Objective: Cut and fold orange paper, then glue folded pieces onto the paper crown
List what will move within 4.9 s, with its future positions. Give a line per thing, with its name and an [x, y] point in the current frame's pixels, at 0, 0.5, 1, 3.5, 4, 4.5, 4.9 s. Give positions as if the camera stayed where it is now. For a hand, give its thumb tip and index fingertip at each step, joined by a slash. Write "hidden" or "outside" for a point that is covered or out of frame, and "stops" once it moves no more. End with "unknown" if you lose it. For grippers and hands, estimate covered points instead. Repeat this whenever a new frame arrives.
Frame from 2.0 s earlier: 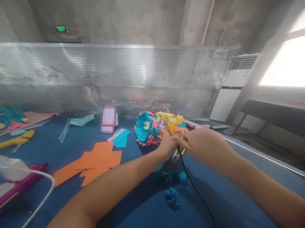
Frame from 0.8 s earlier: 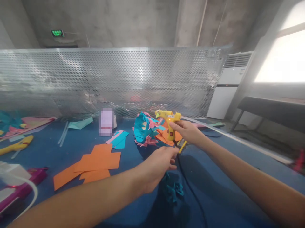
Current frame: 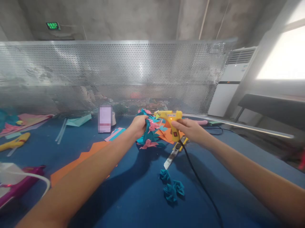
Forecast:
yellow hot glue gun: [173, 120] [180, 131] [179, 131] hidden hidden hidden hidden
teal and pink paper crown: [148, 130] [149, 133] [149, 134] hidden [143, 138] stops
folded teal paper flower: [164, 175] [164, 175] [164, 175] [151, 139] [149, 140] [150, 142] [147, 140]
right hand: [170, 121]/[171, 131] [180, 133]/[178, 143] [180, 133]/[180, 142] [162, 136]/[162, 142] [157, 139]/[158, 144] [154, 142]/[157, 146] [151, 141]/[150, 142]

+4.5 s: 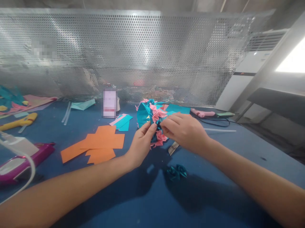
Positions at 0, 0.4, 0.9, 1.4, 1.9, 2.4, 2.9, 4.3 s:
yellow hot glue gun: hidden hidden hidden hidden hidden hidden [199, 138] [193, 131]
teal and pink paper crown: [151, 120] [151, 121] [151, 120] [151, 121] [152, 121] [154, 121] [152, 118] [149, 114]
left hand: [158, 124]/[159, 128] [157, 122]/[159, 124] [157, 122]/[158, 126] [158, 123]/[158, 130] [159, 123]/[159, 130] [155, 119]/[156, 124] [148, 110]/[151, 113] [146, 116]/[140, 118]
right hand: [163, 125]/[165, 131] [161, 125]/[159, 125] [162, 122]/[163, 128] [163, 127]/[162, 130] [165, 125]/[160, 127] [165, 121]/[161, 120] [168, 118]/[170, 111] [194, 137]/[195, 138]

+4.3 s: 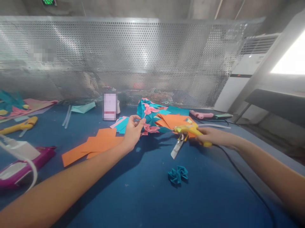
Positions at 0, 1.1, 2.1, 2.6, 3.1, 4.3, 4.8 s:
yellow hot glue gun: [193, 132] [184, 123] [185, 124] [187, 123] hidden [196, 134] [199, 132]
left hand: [147, 118]/[141, 120] [156, 125]/[153, 120] [158, 127]/[153, 121] [159, 128]/[153, 121] [155, 124]/[150, 118] [154, 126]/[150, 117] [155, 127]/[149, 120]
right hand: [194, 138]/[195, 139] [180, 132]/[178, 139] [180, 131]/[180, 136] [181, 130]/[175, 130] unknown

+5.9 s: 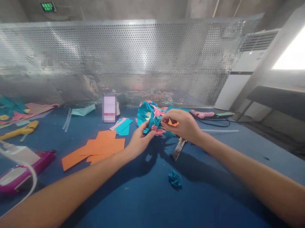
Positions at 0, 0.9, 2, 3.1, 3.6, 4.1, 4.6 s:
left hand: [155, 130]/[154, 120] [158, 129]/[159, 125] [159, 130]/[159, 129] [159, 129]/[157, 130] [159, 128]/[157, 129] [160, 132]/[157, 126] [158, 142]/[154, 121]
right hand: [163, 122]/[163, 124] [161, 124]/[160, 127] [162, 125]/[163, 129] [161, 126]/[162, 131] [161, 127]/[164, 131] [162, 125]/[163, 127] [167, 116]/[166, 116]

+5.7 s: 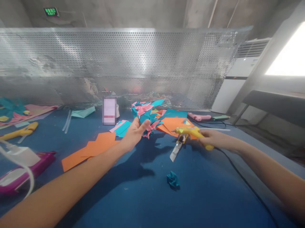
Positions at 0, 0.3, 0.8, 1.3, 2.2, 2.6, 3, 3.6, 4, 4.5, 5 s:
yellow hot glue gun: [193, 134] [198, 124] [189, 120] [188, 119] [186, 119] [186, 119] [189, 122] [190, 128] [186, 133] stops
teal and pink paper crown: [146, 117] [148, 116] [152, 116] stops
left hand: [151, 121]/[149, 119] [159, 130]/[155, 120] [160, 127]/[159, 120] [159, 127]/[160, 122] [158, 126]/[159, 122] [158, 126]/[158, 122] [156, 124]/[155, 119] [151, 119]/[150, 114] [153, 122]/[151, 116] stops
right hand: [197, 141]/[197, 141] [197, 136]/[198, 138] [187, 127]/[193, 137] [183, 127]/[190, 134] [181, 127]/[188, 134] [182, 128]/[187, 133] [185, 129]/[187, 128] [186, 129]/[197, 139] [184, 140]/[192, 144] [176, 169]/[173, 177] [179, 182]/[175, 180]

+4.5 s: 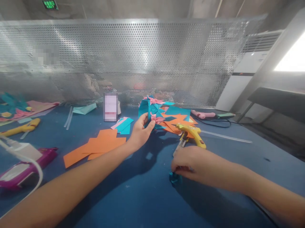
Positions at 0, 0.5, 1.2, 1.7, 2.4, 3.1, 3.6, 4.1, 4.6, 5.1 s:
folded teal paper flower: [175, 177] [175, 178] [170, 172] [165, 157] [163, 158] [164, 147] [163, 119] stops
left hand: [156, 121]/[155, 115] [155, 121]/[154, 115] [156, 121]/[155, 115] [157, 121]/[155, 115] [158, 123]/[156, 115] [160, 123]/[160, 117] [160, 124]/[162, 117] [164, 123]/[164, 120] [166, 126]/[165, 123] [166, 125]/[163, 124]
right hand: [179, 169]/[175, 178] [182, 183]/[179, 180] [176, 170]/[166, 165] [170, 161]/[167, 157] [169, 152]/[165, 158] [171, 143]/[171, 149] [168, 118]/[168, 122] [167, 121]/[167, 124] [165, 124]/[167, 128] [165, 123]/[167, 128]

